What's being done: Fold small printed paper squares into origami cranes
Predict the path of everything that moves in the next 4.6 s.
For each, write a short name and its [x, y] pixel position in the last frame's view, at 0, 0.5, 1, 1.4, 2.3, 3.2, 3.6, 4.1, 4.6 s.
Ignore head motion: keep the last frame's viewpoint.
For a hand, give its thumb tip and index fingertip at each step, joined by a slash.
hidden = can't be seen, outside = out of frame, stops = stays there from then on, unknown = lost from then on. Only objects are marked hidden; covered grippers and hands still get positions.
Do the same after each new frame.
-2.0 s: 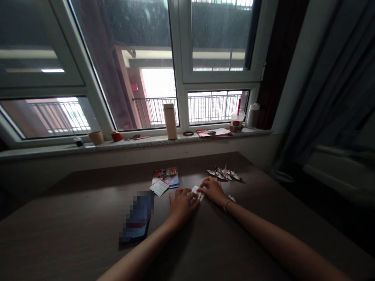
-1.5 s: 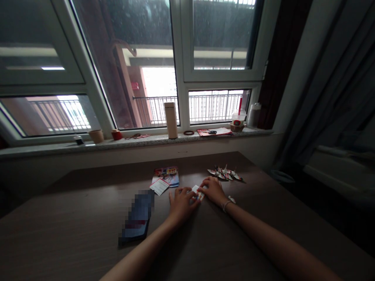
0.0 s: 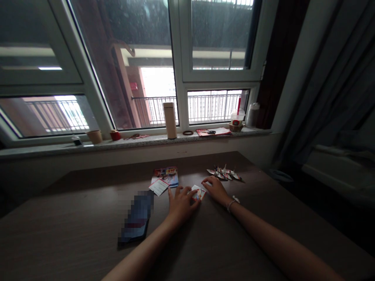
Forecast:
right hand: [204, 183]/[201, 184] [204, 190]/[201, 190] [201, 189]/[202, 190] [201, 188]/[202, 190] [201, 192]/[202, 191] [199, 199]/[201, 191] [199, 204]/[201, 191] [200, 191]/[201, 191] [199, 201]/[202, 191]

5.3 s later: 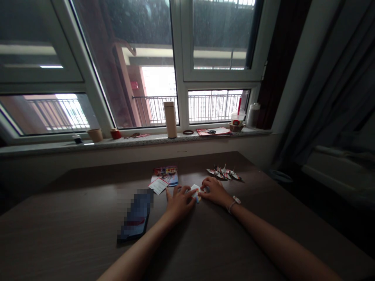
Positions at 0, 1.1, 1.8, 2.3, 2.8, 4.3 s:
right hand: [199, 194]/[202, 190] [201, 192]/[203, 189] [201, 186]/[202, 187] [202, 187]/[198, 186] [202, 190]/[197, 188] [203, 191]/[200, 192]

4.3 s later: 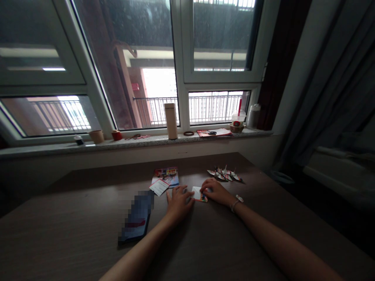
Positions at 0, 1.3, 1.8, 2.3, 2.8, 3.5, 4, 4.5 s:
left hand: [193, 200]/[194, 194] [190, 196]/[189, 198] [191, 197]/[190, 199] [191, 194]/[190, 194] [192, 197]/[191, 197] [192, 196]/[194, 194] [195, 199]/[197, 197] [199, 204]/[201, 199]
right hand: [204, 193]/[200, 194] [197, 200]/[200, 200] [200, 203]/[202, 202] [198, 199]/[201, 201] [198, 199]/[199, 199] [201, 191]/[198, 190] [201, 193]/[199, 193] [199, 193]/[195, 191]

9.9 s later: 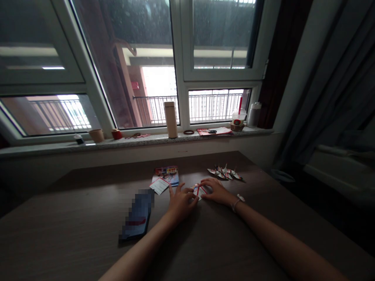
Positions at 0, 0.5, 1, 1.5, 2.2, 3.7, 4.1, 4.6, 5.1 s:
right hand: [202, 197]/[199, 187] [201, 191]/[200, 189] [200, 191]/[201, 189] [204, 193]/[203, 192] [204, 194]/[204, 193] [201, 189]/[201, 189] [201, 188]/[202, 189] [205, 185]/[204, 185] [206, 192]/[205, 189]

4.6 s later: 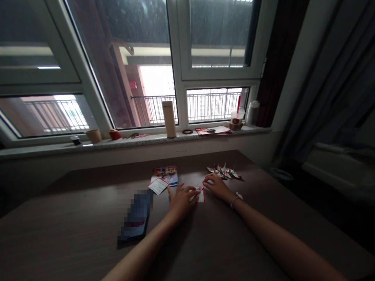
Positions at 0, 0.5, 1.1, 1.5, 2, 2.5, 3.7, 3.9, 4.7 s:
right hand: [204, 184]/[203, 184] [205, 191]/[204, 189] [206, 188]/[203, 188] [205, 189]/[204, 190] [202, 188]/[202, 189] [200, 190]/[202, 189] [199, 198]/[202, 189] [198, 199]/[202, 188] [200, 190]/[204, 192]

